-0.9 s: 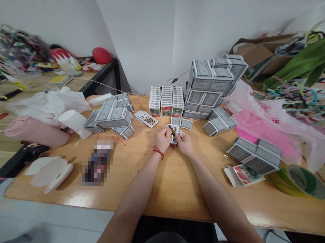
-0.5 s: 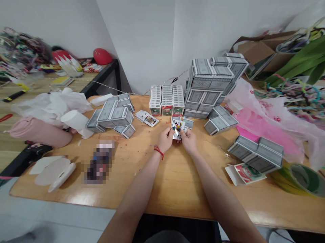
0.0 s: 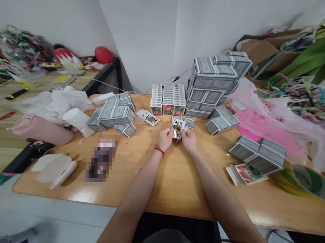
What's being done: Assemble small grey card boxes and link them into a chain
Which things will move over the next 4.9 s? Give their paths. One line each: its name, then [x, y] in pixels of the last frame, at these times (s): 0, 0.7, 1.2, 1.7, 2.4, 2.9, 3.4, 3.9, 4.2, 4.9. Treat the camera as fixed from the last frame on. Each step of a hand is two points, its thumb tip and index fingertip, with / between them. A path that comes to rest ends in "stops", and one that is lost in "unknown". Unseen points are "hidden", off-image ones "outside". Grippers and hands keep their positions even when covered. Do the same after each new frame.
pair of playing cards: [178, 129] [179, 127] [180, 126] [182, 126] [181, 126] [179, 128] [177, 132] [173, 137] [173, 137] [175, 133]
left hand: [174, 129]/[172, 137] [172, 130]/[170, 134] [172, 129]/[173, 132] [173, 130]/[175, 133] [172, 132]/[172, 135] [172, 131]/[172, 132] [170, 133]/[171, 133] [166, 135]/[165, 138] [165, 134]/[166, 136] [170, 130]/[170, 130]
right hand: [179, 129]/[180, 133] [180, 129]/[180, 131] [181, 129]/[181, 130] [183, 127]/[182, 131] [183, 127]/[182, 130] [181, 128]/[182, 133] [179, 133]/[178, 135] [176, 138]/[177, 143] [176, 138]/[179, 145] [177, 133]/[179, 139]

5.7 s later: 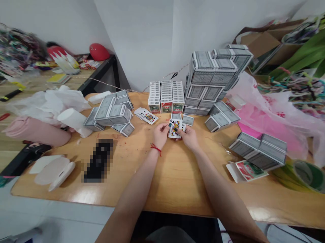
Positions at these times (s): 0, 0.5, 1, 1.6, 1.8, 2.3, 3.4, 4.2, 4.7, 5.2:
pair of playing cards: [176, 129] [176, 128] [175, 131] [175, 131] [174, 132] [178, 129] [183, 126] [172, 125] [180, 128] [178, 127]
left hand: [169, 126]/[170, 125] [172, 128]/[172, 124] [170, 127]/[171, 126] [170, 127]/[171, 125] [170, 126]/[170, 125] [172, 127]/[173, 125] [172, 130]/[174, 129] [167, 125]/[167, 126] [178, 133]/[180, 133] [172, 131]/[173, 128]
right hand: [176, 130]/[177, 130] [178, 129]/[178, 129] [172, 134]/[173, 133] [172, 133]/[173, 135] [171, 134]/[172, 136] [176, 130]/[176, 131] [184, 127]/[184, 129] [176, 130]/[173, 129] [181, 128]/[179, 127] [182, 127]/[181, 122]

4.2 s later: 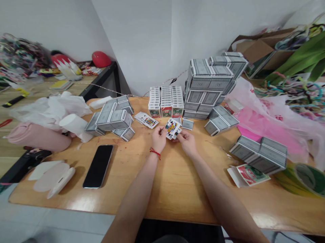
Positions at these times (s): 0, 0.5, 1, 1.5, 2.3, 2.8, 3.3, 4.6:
pair of playing cards: [172, 129] [180, 132] [178, 131] [182, 132] [183, 132] [181, 132] [176, 130] [179, 128]
left hand: [167, 129]/[167, 130] [179, 137]/[181, 137] [172, 135]/[174, 132] [179, 138]/[179, 138] [177, 139]/[178, 139] [176, 138]/[177, 137] [172, 134]/[173, 136] [175, 136]/[175, 139]
right hand: [176, 134]/[173, 133] [181, 132]/[179, 131] [182, 131]/[181, 126] [185, 131]/[184, 127] [187, 131]/[185, 130] [186, 131]/[184, 127] [181, 133]/[177, 131] [181, 133]/[179, 133]

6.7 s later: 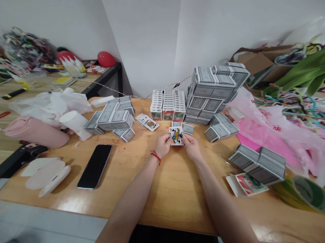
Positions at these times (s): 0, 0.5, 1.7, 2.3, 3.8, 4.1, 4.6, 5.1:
left hand: [174, 138]/[171, 143] [173, 139]/[171, 143] [172, 139]/[177, 137] [168, 142]/[177, 136] [174, 140]/[176, 138] [173, 138]/[174, 137] [171, 138]/[174, 136] [176, 137]/[172, 139]

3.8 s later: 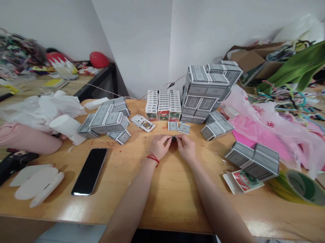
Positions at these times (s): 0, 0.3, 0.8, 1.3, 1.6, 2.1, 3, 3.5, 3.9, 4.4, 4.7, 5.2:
left hand: [170, 140]/[172, 138] [169, 139]/[170, 137] [167, 139]/[170, 136] [172, 137]/[168, 140] [171, 137]/[168, 138] [166, 140]/[171, 134] [165, 140]/[172, 135] [169, 136]/[166, 126] [168, 135]/[165, 128] [166, 135]/[167, 127] [166, 135]/[167, 127] [172, 143]/[169, 128]
right hand: [178, 139]/[175, 138] [181, 140]/[175, 138] [179, 138]/[177, 137] [178, 140]/[175, 136] [177, 140]/[174, 135] [179, 138]/[176, 135] [180, 139]/[176, 137] [182, 134]/[181, 134] [181, 134]/[182, 136] [177, 138]/[178, 126] [177, 138]/[178, 126] [180, 137]/[180, 126]

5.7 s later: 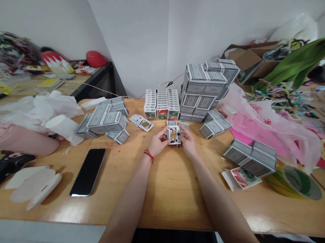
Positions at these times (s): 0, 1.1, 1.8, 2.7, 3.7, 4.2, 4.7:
pair of playing cards: [174, 135] [174, 136] [173, 136] [171, 138] [172, 140] stops
left hand: [170, 142]/[167, 127] [171, 141]/[167, 127] [172, 141]/[168, 128] [167, 136]/[168, 132] [167, 137]/[169, 135] stops
right hand: [178, 135]/[178, 125] [178, 135]/[178, 125] [176, 136]/[176, 129] [175, 136]/[174, 135] [177, 136]/[176, 133] [177, 137]/[175, 135] [177, 137]/[175, 136]

